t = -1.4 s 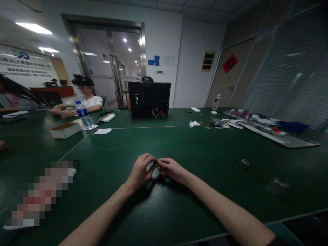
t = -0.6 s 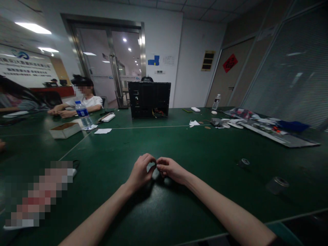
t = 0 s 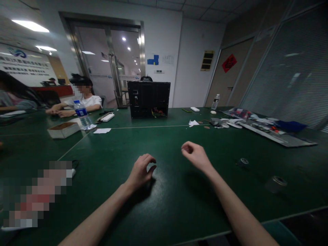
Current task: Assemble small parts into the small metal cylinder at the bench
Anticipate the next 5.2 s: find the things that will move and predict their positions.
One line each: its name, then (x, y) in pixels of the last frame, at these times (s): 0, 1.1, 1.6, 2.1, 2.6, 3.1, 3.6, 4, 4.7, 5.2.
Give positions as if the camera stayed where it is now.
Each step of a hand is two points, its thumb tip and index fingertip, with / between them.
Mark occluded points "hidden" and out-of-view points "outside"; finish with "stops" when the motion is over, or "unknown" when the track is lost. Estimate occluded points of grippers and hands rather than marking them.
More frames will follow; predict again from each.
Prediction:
larger silver metal cylinder: (276, 184) (276, 184) (276, 184) (276, 184) (252, 175) (233, 167) (157, 175) stops
left hand: (154, 167)/(155, 165) (155, 167)/(156, 167) (155, 167)/(156, 167) (156, 167)/(157, 167) (156, 168)/(157, 167) (157, 168)/(158, 168) (151, 167)/(153, 166) (151, 166)/(153, 165) (154, 163)/(155, 164) (159, 174)/(156, 167)
right hand: (184, 151)/(184, 151) (246, 159)/(246, 158) (246, 161)/(246, 158) (246, 161)/(246, 161) (251, 167)/(261, 163) (230, 169)/(228, 160) (157, 185)/(146, 167) (155, 185)/(151, 160) (156, 183)/(152, 167) (156, 183)/(153, 173)

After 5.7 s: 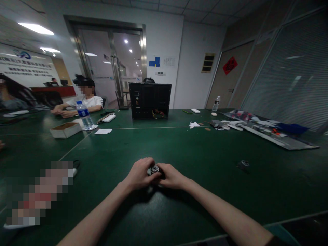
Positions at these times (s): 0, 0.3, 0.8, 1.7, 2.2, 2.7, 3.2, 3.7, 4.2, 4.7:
left hand: (159, 173)/(154, 170) (157, 165)/(153, 169) (155, 161)/(152, 169) (153, 158)/(151, 169) (159, 172)/(156, 168) (158, 174)/(156, 167) (156, 172)/(156, 165) (157, 174)/(155, 167) (157, 174)/(159, 165) (157, 171)/(157, 167)
right hand: (155, 183)/(155, 175) (154, 181)/(155, 173) (156, 181)/(152, 170) (155, 182)/(152, 176) (155, 179)/(153, 171) (156, 180)/(154, 171) (157, 178)/(154, 168) (156, 178)/(153, 165) (158, 178)/(153, 162) (156, 180)/(153, 159)

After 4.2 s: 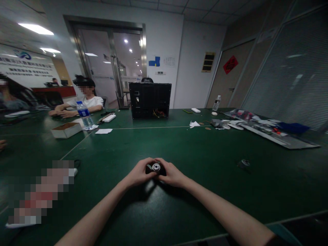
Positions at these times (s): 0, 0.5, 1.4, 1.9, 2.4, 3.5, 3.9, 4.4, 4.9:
left hand: (157, 173)/(159, 165) (158, 170)/(157, 166) (156, 163)/(158, 169) (156, 162)/(158, 170) (157, 163)/(159, 169) (158, 171)/(156, 167) (157, 174)/(154, 166) (160, 180)/(157, 171) (158, 178)/(155, 168)
right hand: (158, 178)/(153, 162) (156, 179)/(153, 159) (155, 182)/(154, 160) (155, 182)/(154, 162) (156, 181)/(154, 161) (157, 182)/(153, 162) (155, 179)/(153, 162) (156, 169)/(156, 169) (162, 166)/(159, 166)

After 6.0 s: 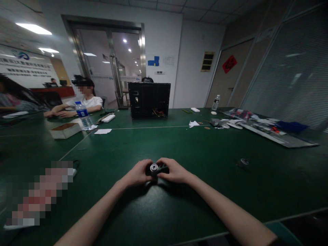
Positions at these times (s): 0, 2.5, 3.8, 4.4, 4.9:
larger silver metal cylinder: (154, 169) (273, 183) stops
tiny metal part: hidden (161, 173) (155, 165) stops
left hand: (156, 179)/(154, 170) (158, 183)/(155, 172) (155, 172)/(154, 169) (152, 167)/(153, 166) (153, 166)/(153, 166)
right hand: (159, 177)/(156, 167) (254, 172)/(277, 163) (154, 163)/(155, 164) stops

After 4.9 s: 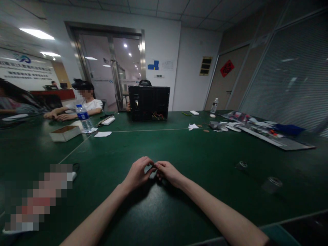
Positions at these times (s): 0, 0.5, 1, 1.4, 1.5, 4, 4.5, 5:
smaller dark metal cylinder: (242, 166) (242, 166) (242, 166) (242, 166) (242, 166) (242, 166) (216, 167) (182, 168)
left hand: (154, 168)/(154, 168) (152, 167)/(153, 167) (151, 168)/(152, 167) (151, 167)/(151, 167) (151, 167)/(151, 168) (157, 177)/(156, 175) stops
right hand: (154, 164)/(154, 169) (153, 166)/(154, 167) (153, 164)/(153, 167) (153, 164)/(152, 167) (152, 165)/(152, 167) (274, 177)/(278, 179) (243, 170)/(237, 162) (182, 171)/(178, 168)

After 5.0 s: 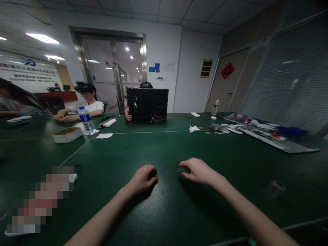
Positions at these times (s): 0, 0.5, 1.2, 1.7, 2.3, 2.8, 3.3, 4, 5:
smaller dark metal cylinder: (183, 170) (159, 175) (158, 173) (159, 174) (158, 173) (158, 173) (156, 173) (157, 170) (159, 173)
left hand: (157, 179)/(156, 177) (157, 183)/(157, 176) (158, 180)/(156, 176) (158, 180)/(156, 176) (156, 179)/(157, 175) (156, 179)/(157, 176) (155, 179)/(157, 173) (157, 177)/(158, 172) (157, 169)/(158, 171)
right hand: (184, 174)/(180, 170) (158, 181)/(159, 176) (156, 179)/(159, 175) (158, 184)/(160, 175) (162, 178)/(161, 176) (162, 179)/(160, 175) (161, 180)/(159, 174) (161, 183)/(156, 164) (161, 180)/(156, 163)

